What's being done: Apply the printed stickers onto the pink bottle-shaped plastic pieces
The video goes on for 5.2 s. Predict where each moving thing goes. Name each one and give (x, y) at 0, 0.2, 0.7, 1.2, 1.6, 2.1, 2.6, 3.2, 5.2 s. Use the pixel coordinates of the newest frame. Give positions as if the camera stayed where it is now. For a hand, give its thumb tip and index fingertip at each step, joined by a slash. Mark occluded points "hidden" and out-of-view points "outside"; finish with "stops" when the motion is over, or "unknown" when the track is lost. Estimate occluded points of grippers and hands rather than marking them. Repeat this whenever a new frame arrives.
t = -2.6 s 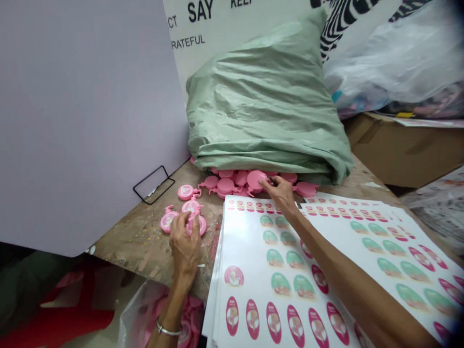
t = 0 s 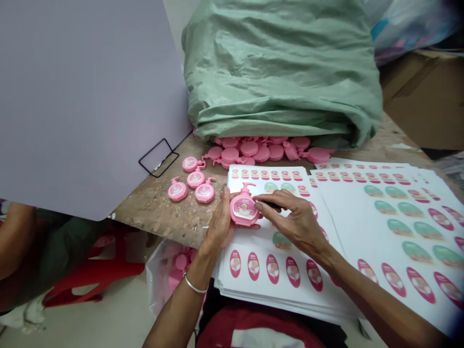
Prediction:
black tweezers: (270, 205) (270, 205) (270, 205) (270, 203) (267, 199) (278, 180) (300, 148) (280, 234) outside
pink plastic bottle piece: (244, 209) (245, 209) (245, 210) (245, 209) (245, 209) (221, 210) (201, 190) stops
pink plastic bottle piece: hidden hidden hidden hidden hidden hidden (291, 148) (228, 214) (239, 216)
round pink sticker: (244, 208) (245, 208) (245, 208) (245, 208) (245, 207) (221, 209) (201, 190) (203, 186) (203, 186)
left hand: (229, 188)/(248, 189) (229, 188)/(248, 189) (227, 187)/(249, 190) (227, 186)/(249, 190) (255, 207)/(249, 195) (224, 197)/(224, 200) (210, 183)/(204, 177) (235, 206)/(235, 202) (247, 206)/(243, 206)
right hand: (258, 204)/(253, 201) (258, 205)/(253, 201) (258, 204)/(254, 200) (258, 203)/(255, 199) (262, 198)/(261, 193) (263, 182)/(271, 172) (290, 150)/(296, 151) (274, 230)/(274, 229) outside

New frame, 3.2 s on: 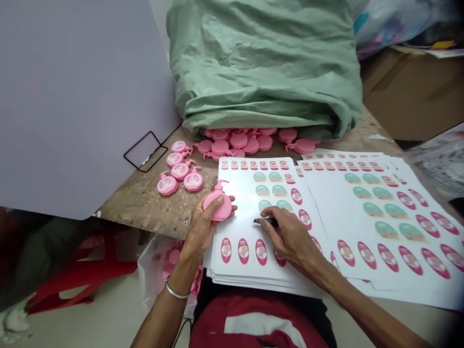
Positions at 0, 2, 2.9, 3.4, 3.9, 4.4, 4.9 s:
black tweezers: (267, 221) (463, 214) (269, 221) stops
pink plastic bottle piece: (217, 205) (228, 206) (235, 202) stops
left hand: (224, 197)/(223, 194) (236, 196)/(232, 197) (240, 193)/(242, 193) stops
right hand: (262, 218)/(262, 217) (430, 206)/(445, 212) (264, 217)/(264, 220) (264, 218)/(264, 223) (265, 219)/(266, 226) (264, 219)/(266, 227) (258, 221)/(264, 224)

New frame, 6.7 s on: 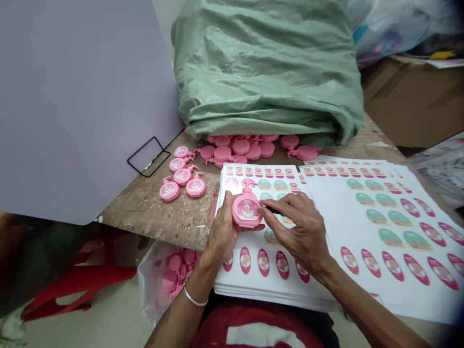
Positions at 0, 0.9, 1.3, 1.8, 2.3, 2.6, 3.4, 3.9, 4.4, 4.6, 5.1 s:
black tweezers: (273, 210) (264, 196) (246, 160) (247, 168) (250, 221) (247, 224) (272, 211) (267, 204) stops
pink plastic bottle piece: (247, 210) (250, 216) (199, 205) (197, 203) stops
pink plastic bottle piece: hidden (237, 158) (238, 157) (223, 176) (229, 200) (232, 202) (233, 201) (240, 205) stops
round pink sticker: (247, 209) (250, 216) (199, 204) (197, 202) stops
round pink sticker: hidden hidden (230, 230) (230, 230) (230, 230) (230, 230) (244, 211) (241, 204) stops
left hand: (231, 192)/(249, 192) (246, 208)/(242, 202) (201, 194)/(201, 196) (222, 195)/(217, 175) (235, 190)/(236, 191) (238, 193)/(240, 194) (231, 187)/(237, 190) (228, 187)/(245, 190) (229, 186)/(246, 190) (231, 187)/(247, 190) (248, 199)/(250, 194)
right hand: (264, 209)/(261, 202) (249, 202)/(259, 183) (241, 162)/(242, 162) (236, 174)/(241, 177) (247, 219)/(249, 222) (245, 222)/(247, 227) (257, 214)/(259, 210) (257, 203)/(256, 200) stops

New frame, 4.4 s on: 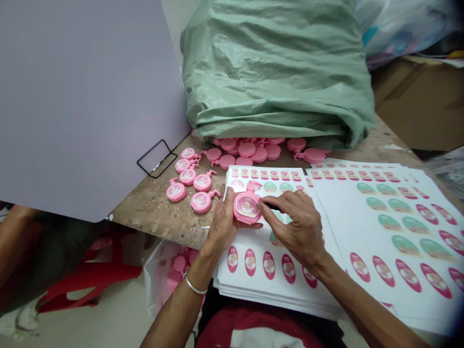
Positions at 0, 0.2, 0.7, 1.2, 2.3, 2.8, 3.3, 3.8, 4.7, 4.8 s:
black tweezers: (271, 206) (271, 205) (272, 203) (273, 187) hidden (244, 186) (271, 209) (274, 212) (277, 200) (277, 200)
pink plastic bottle piece: (247, 207) (248, 207) (247, 207) (252, 210) (196, 201) stops
pink plastic bottle piece: hidden hidden hidden hidden (242, 158) (230, 195) (240, 205) (240, 204) (249, 207) (249, 207)
round pink sticker: (247, 206) (248, 206) (247, 205) (252, 209) (196, 199) stops
round pink sticker: (255, 215) (255, 215) (255, 215) (255, 215) (255, 215) (255, 215) (255, 215) (256, 212) (250, 205) (250, 205)
left hand: (235, 187)/(252, 192) (237, 188)/(252, 192) (254, 201)/(255, 196) (248, 197)/(248, 197) (217, 190)/(221, 187) (233, 186)/(236, 183) (249, 197)/(242, 194) (246, 196)/(240, 191) (237, 188)/(250, 190) (237, 188)/(251, 190)
right hand: (262, 204)/(261, 200) (262, 203)/(261, 200) (261, 201)/(261, 199) (255, 193)/(269, 174) (243, 148)/(248, 146) (232, 187)/(238, 197) (269, 209)/(270, 211) (265, 212)/(272, 214) (263, 200)/(258, 195) (263, 200)/(257, 196)

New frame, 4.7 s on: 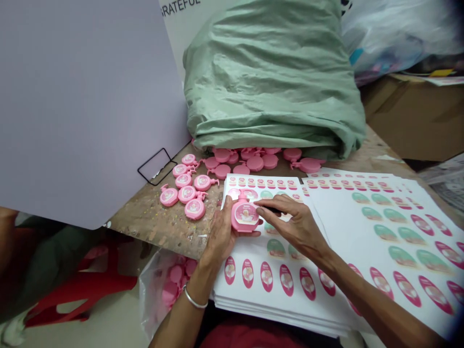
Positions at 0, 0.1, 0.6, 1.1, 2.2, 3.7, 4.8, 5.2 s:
black tweezers: (271, 209) (271, 209) (268, 210) (267, 210) (271, 193) (270, 199) (275, 198) (275, 198)
pink plastic bottle piece: (188, 159) (188, 159) (188, 159) (188, 159) (188, 159) (188, 159) (183, 172) (156, 208)
pink plastic bottle piece: (169, 197) (169, 197) (169, 197) (169, 197) (169, 197) (169, 197) (158, 214) (131, 271)
pink plastic bottle piece: (180, 170) (180, 170) (180, 170) (180, 170) (180, 170) (180, 170) (173, 184) (142, 228)
pink plastic bottle piece: (183, 181) (183, 181) (183, 181) (183, 181) (183, 181) (183, 181) (173, 199) (145, 251)
pink plastic bottle piece: (202, 182) (202, 182) (202, 182) (202, 182) (202, 182) (202, 182) (195, 193) (178, 230)
pink plastic bottle piece: (187, 194) (187, 194) (187, 194) (187, 194) (187, 194) (187, 194) (180, 218) (163, 265)
pink plastic bottle piece: (194, 209) (194, 209) (194, 209) (194, 209) (194, 209) (194, 209) (196, 226) (182, 274)
pink plastic bottle piece: (245, 216) (245, 215) (244, 216) (244, 216) (217, 224) (208, 203) (205, 209) (193, 250)
round pink sticker: (202, 181) (202, 181) (202, 181) (202, 181) (202, 181) (202, 181) (195, 192) (179, 230)
round pink sticker: (187, 193) (187, 193) (187, 193) (187, 193) (187, 193) (187, 193) (180, 218) hidden
round pink sticker: (194, 208) (194, 208) (194, 208) (194, 208) (194, 208) (194, 208) (196, 225) hidden
round pink sticker: (245, 214) (245, 213) (243, 214) (244, 215) (216, 223) (208, 202) (205, 208) (193, 248)
left hand: (233, 196)/(246, 198) (233, 196)/(247, 199) (230, 195)/(246, 196) (229, 195)/(245, 196) (222, 213)/(221, 216) (156, 178)/(161, 180) (174, 159)/(185, 166) (144, 195)/(160, 198)
right hand: (258, 208)/(253, 204) (257, 209)/(252, 205) (254, 210)/(250, 205) (254, 210)/(250, 205) (251, 198)/(258, 183) (263, 190)/(258, 183) (206, 224)/(195, 192) (199, 264)/(175, 227)

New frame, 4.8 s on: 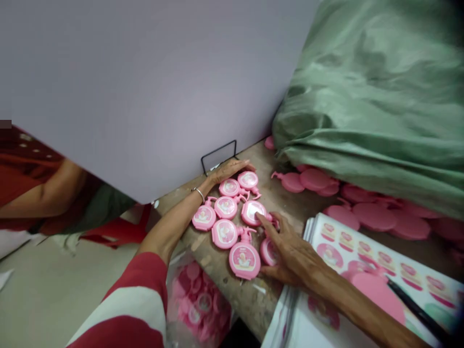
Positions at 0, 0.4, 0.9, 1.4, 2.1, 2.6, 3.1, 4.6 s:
black tweezers: (417, 311) (417, 311) (417, 311) (417, 311) (442, 305) outside (386, 277) outside
pink plastic bottle piece: (248, 179) (208, 217) hidden hidden hidden hidden hidden hidden
pink plastic bottle piece: (204, 217) (164, 287) hidden hidden hidden hidden hidden hidden
pink plastic bottle piece: (230, 188) (187, 233) hidden hidden hidden hidden hidden hidden
pink plastic bottle piece: (225, 207) (183, 267) hidden hidden hidden hidden hidden hidden
pink plastic bottle piece: (254, 213) (224, 252) hidden hidden hidden hidden hidden hidden
pink plastic bottle piece: (225, 233) (197, 296) hidden hidden hidden hidden hidden hidden
pink plastic bottle piece: (244, 259) (216, 322) hidden hidden hidden hidden hidden hidden
pink plastic bottle piece: (270, 251) (243, 309) hidden hidden hidden hidden hidden hidden
pink plastic bottle piece: (376, 298) (376, 298) (376, 298) (376, 298) (410, 324) (319, 258) (352, 271) (383, 303)
round pink sticker: (254, 211) (224, 250) hidden hidden hidden hidden hidden hidden
round pink sticker: (270, 249) (243, 308) hidden hidden hidden hidden hidden hidden
round pink sticker: (359, 272) (359, 272) (359, 272) (359, 272) (359, 272) (359, 272) (359, 272) (391, 302)
left hand: (248, 161)/(254, 173) (205, 200)/(218, 208) (167, 269)/(177, 274) (275, 284)/(275, 288) (406, 336)/(395, 286) (312, 229)/(333, 247) (398, 292)/(358, 261) (369, 270)/(379, 272)
right hand: (260, 266)/(258, 215) (239, 323)/(226, 257) (200, 347)/(177, 325) outside/(463, 326) (462, 332)/(433, 310) outside (411, 288)/(399, 286) (462, 337)/(419, 305)

